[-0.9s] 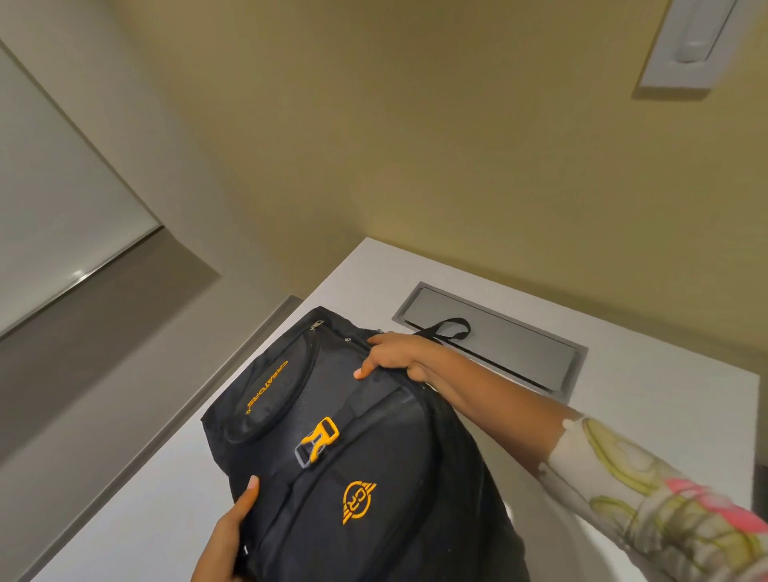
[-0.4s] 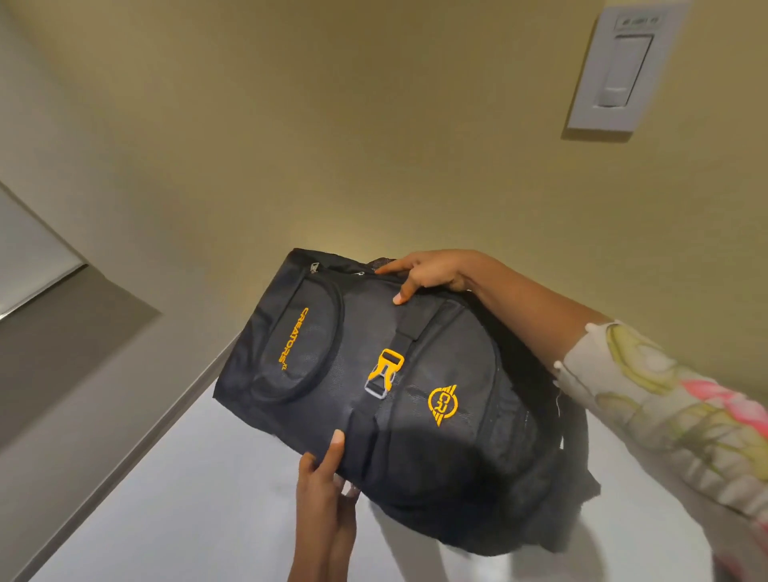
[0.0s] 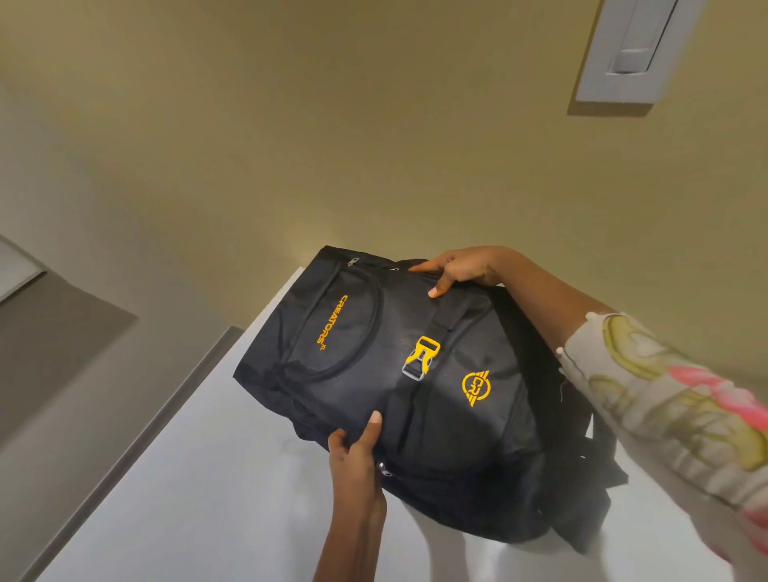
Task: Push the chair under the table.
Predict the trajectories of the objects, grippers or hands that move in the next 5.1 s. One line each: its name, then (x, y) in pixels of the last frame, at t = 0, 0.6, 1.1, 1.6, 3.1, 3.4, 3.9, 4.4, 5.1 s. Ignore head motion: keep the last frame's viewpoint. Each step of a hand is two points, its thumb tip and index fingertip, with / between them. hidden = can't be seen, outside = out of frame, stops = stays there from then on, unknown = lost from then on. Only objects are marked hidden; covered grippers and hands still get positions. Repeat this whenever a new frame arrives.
black backpack with yellow logo: (432, 394) (421, 389) (416, 385) (413, 374) stops
left hand: (378, 415)/(362, 415) (408, 399)/(357, 410) (448, 429)/(356, 403) outside/(507, 517) unknown
right hand: (434, 300)/(411, 278) (428, 287)/(423, 266) (471, 334)/(458, 305) (651, 510)/(618, 439) unknown

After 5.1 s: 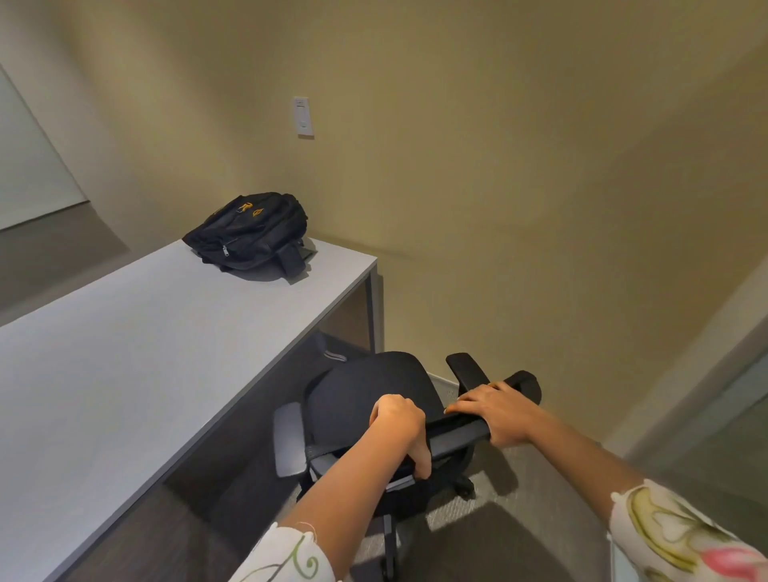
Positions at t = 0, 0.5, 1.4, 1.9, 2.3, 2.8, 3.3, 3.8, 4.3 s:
black office chair: (390, 432) (393, 415) (362, 382) (339, 372) (325, 367) (311, 347) (298, 340) (290, 345) (278, 350)
left hand: (424, 470)/(402, 439) (451, 431)/(406, 407) (418, 351)/(374, 347) (388, 336)/(348, 336) (363, 331)/(324, 327) (321, 329)/(284, 330) (301, 320)/(269, 328) (296, 327)/(265, 330) (281, 324)/(262, 325)
right hand: (482, 433)/(445, 409) (474, 390)/(435, 376) (423, 326)/(387, 323) (393, 313)/(358, 314) (370, 309)/(336, 309) (332, 314)/(303, 308) (314, 316)/(287, 309) (312, 317)/(282, 309) (293, 315)/(277, 306)

